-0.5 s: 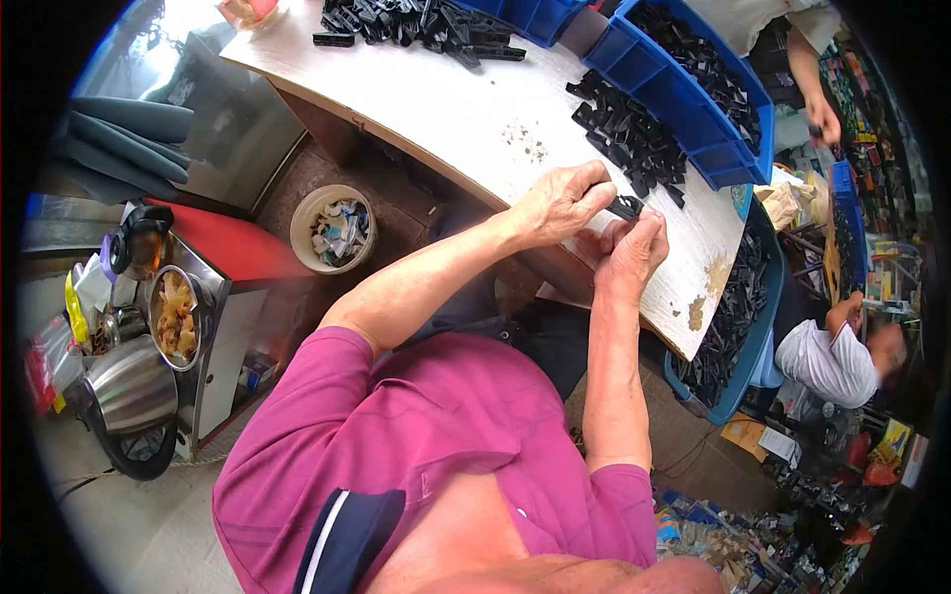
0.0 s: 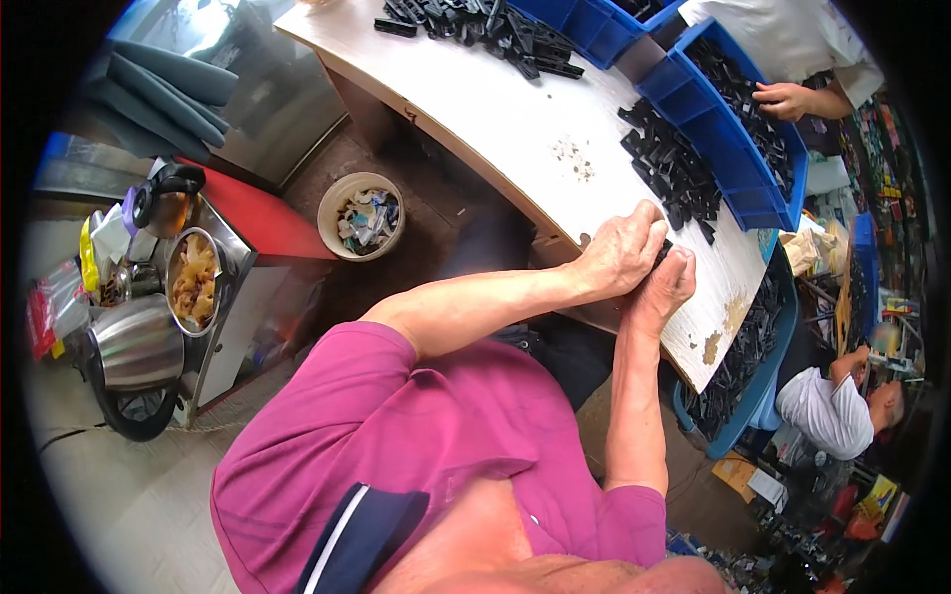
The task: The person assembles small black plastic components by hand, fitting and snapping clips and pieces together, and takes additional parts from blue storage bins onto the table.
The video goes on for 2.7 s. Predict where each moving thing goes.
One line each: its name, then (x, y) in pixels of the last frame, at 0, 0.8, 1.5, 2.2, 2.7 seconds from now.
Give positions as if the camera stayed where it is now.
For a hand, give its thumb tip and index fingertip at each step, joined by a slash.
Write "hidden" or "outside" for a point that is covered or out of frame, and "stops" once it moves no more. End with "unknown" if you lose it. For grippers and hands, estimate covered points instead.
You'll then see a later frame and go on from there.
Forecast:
black plastic clip assembly: (663, 252) (660, 244) (654, 244) (744, 293) hidden
handful of black plastic pieces: hidden hidden (513, 41) (556, 65) (594, 144)
left hand: (659, 243)/(658, 231) (655, 223)/(651, 224) (526, 76)/(540, 61) (566, 115)/(585, 113) (598, 158)/(620, 151)
right hand: (678, 249)/(662, 258) (680, 247)/(660, 259) (681, 248)/(663, 256) (763, 298)/(751, 296) (713, 236)/(723, 239)

